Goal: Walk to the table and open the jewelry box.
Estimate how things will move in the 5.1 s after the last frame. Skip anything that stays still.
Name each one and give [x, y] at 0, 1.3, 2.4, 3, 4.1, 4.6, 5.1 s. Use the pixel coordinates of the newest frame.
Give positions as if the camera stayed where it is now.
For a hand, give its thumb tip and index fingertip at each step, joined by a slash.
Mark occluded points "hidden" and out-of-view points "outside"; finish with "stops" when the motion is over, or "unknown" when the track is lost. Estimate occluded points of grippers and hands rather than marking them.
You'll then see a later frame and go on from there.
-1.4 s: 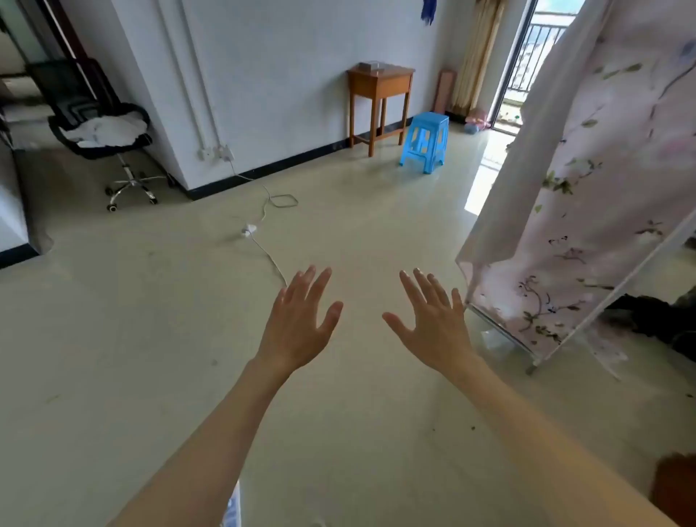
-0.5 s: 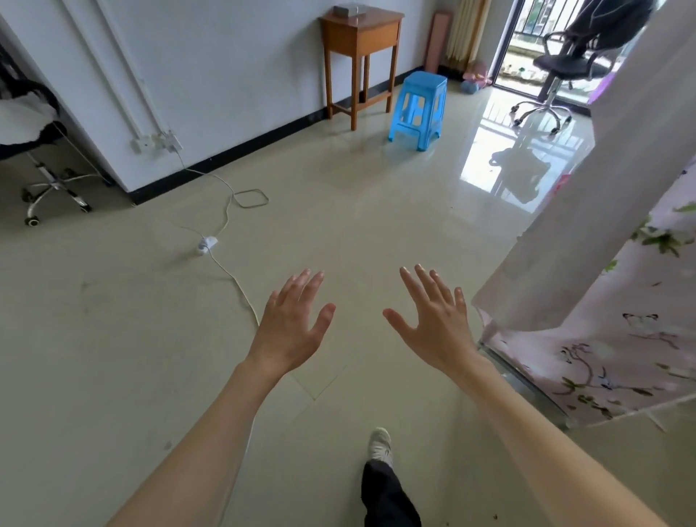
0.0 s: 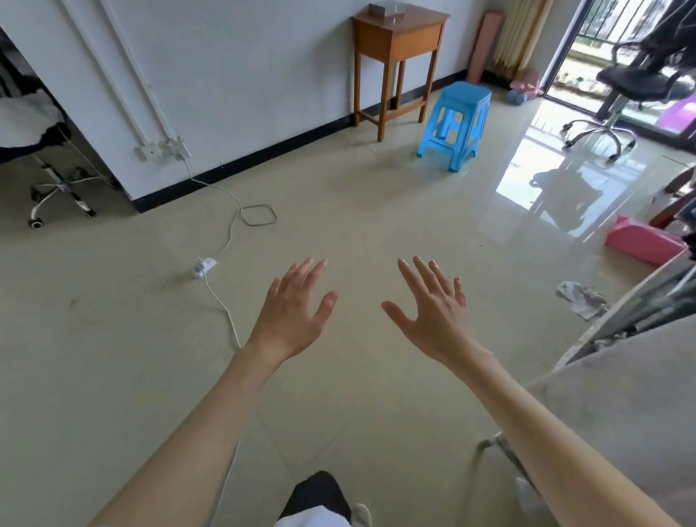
left hand: [331, 291]/[324, 257] [403, 57]/[398, 47] [410, 10]/[406, 5] outside outside [391, 11]/[378, 8] [392, 12]/[382, 9]
right hand: [384, 300]/[401, 256] [422, 59]/[429, 44] [422, 13]/[426, 7] outside outside [403, 3]/outside [403, 8]/[403, 4]

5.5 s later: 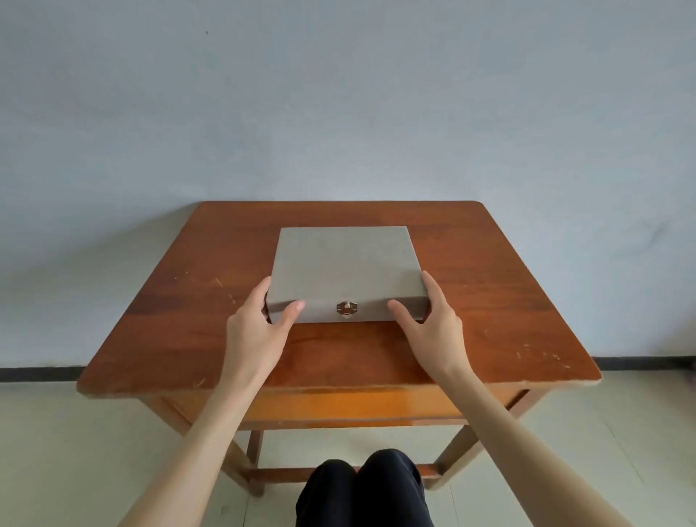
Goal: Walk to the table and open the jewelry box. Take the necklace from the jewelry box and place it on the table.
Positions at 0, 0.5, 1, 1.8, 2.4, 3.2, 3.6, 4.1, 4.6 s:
gray jewelry box: [346, 273] [347, 283] [349, 284] [350, 285] [350, 255] [359, 257] [354, 250] stops
left hand: [299, 301]/[274, 270] [355, 347]/[342, 301] [353, 343]/[340, 297] [316, 319]/[271, 274] [283, 211]/[272, 181] [295, 194]/[283, 158] [300, 167]/[296, 160] [299, 178]/[297, 170] [299, 176]/[297, 168]
right hand: [390, 300]/[424, 267] [392, 326]/[408, 284] [391, 323]/[405, 283] [393, 314]/[422, 277] [404, 197]/[423, 172] [403, 175]/[419, 159] [359, 165]/[356, 158] [317, 175]/[322, 181] [322, 167]/[321, 177]

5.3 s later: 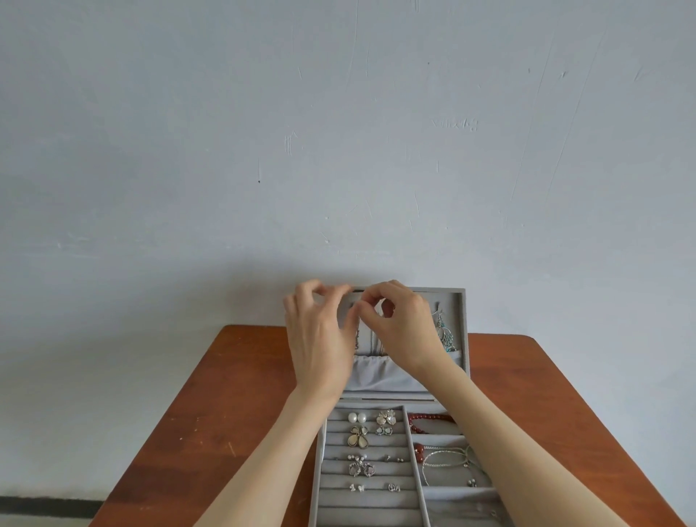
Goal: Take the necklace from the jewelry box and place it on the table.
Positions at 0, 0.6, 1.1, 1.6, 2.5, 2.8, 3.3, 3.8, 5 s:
thin gold chain necklace: [358, 317] [358, 284] [365, 281] [354, 272] [237, 354] [243, 341] [258, 336] [262, 332] [267, 329]
left hand: [354, 305]/[348, 290] [349, 273]/[353, 273] [354, 276]/[359, 273] [321, 262]/[330, 259] [198, 352]/[208, 354] [211, 331]/[208, 337] [224, 331]/[221, 336] [230, 325]/[223, 326] [345, 334]/[326, 311]
right hand: [360, 305]/[361, 310] [374, 276]/[373, 283] [381, 274]/[384, 281] [385, 275]/[382, 283] [279, 328]/[275, 334] [284, 340]/[276, 347] [301, 329]/[293, 333] [304, 324]/[312, 320] [448, 333]/[480, 314]

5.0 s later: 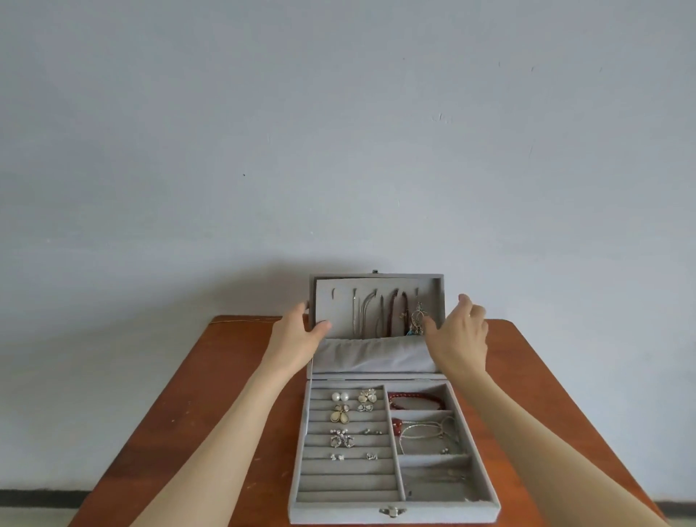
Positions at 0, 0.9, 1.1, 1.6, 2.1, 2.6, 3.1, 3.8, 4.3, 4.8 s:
silver chain necklace with round pendant: [355, 314] [355, 314] [355, 314] [355, 277] [348, 255] [300, 246] [242, 268] [241, 340] [248, 338] [249, 338]
left hand: [328, 320]/[311, 299] [326, 286]/[311, 265] [325, 284]/[312, 262] [323, 278]/[313, 256] [355, 237]/[358, 236] [303, 229]/[313, 236] [238, 255]/[239, 275] [214, 336]/[201, 349] [218, 331]/[212, 336] [220, 328]/[222, 324]
right hand: [427, 316]/[458, 298] [374, 269]/[372, 271] [363, 265]/[363, 267] [367, 258]/[363, 265] [353, 229]/[352, 235] [322, 228]/[325, 235] [293, 261]/[298, 268] [272, 335]/[273, 338] [289, 330]/[290, 330] [282, 324]/[285, 322]

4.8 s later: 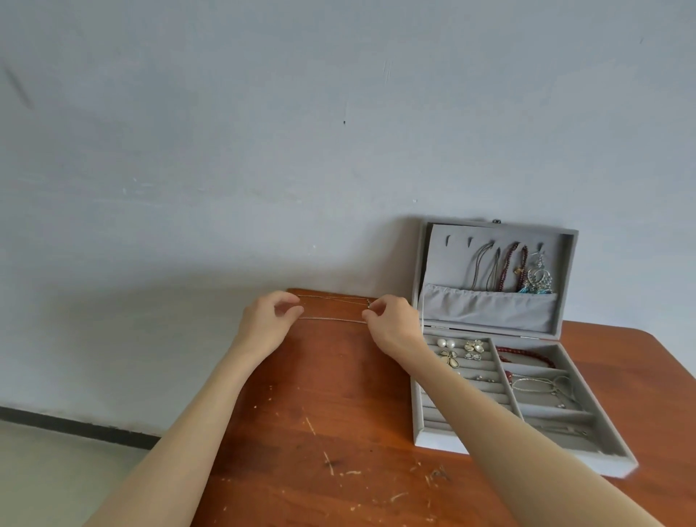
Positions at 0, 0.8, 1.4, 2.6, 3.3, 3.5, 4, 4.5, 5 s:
dark cord necklace with disc pendant: [484, 266] [484, 266] [504, 251] [326, 322] [329, 338] stops
left hand: [300, 304]/[301, 299] [471, 266]/[466, 255] [490, 233]/[486, 238] [293, 311]/[299, 313] [297, 327]/[303, 324] [309, 335]/[316, 318] [325, 346]/[325, 319] [396, 317]/[403, 288] [502, 266]/[493, 255]
right hand: [370, 307]/[370, 304] [510, 255]/[502, 253] [502, 253]/[496, 263] [357, 316]/[349, 321] [363, 333]/[359, 323] [360, 345]/[358, 331] [351, 356]/[362, 325] [446, 337]/[431, 316] [533, 266]/[530, 259]

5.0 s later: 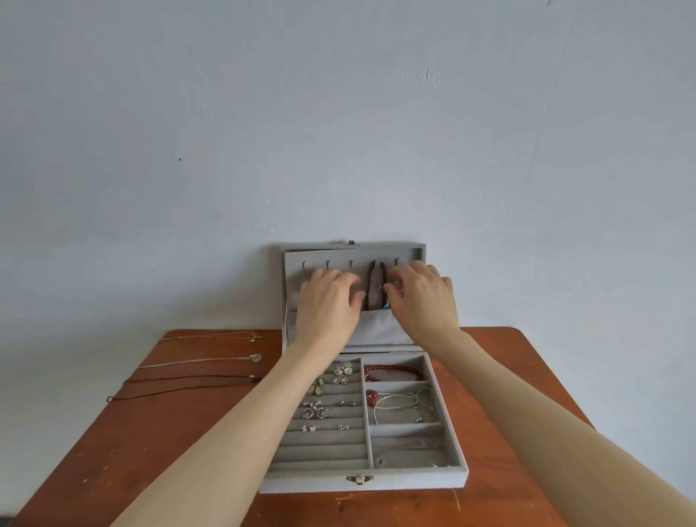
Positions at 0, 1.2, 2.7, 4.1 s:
dark red beaded necklace: [376, 284] [350, 243] [172, 427] [187, 421]
left hand: [360, 285]/[356, 275] [326, 217]/[330, 216] [79, 417]/[84, 417] [167, 425]/[183, 386]
right hand: [390, 281]/[393, 274] [378, 227]/[377, 231] [259, 385]/[258, 382] [218, 427]/[239, 385]

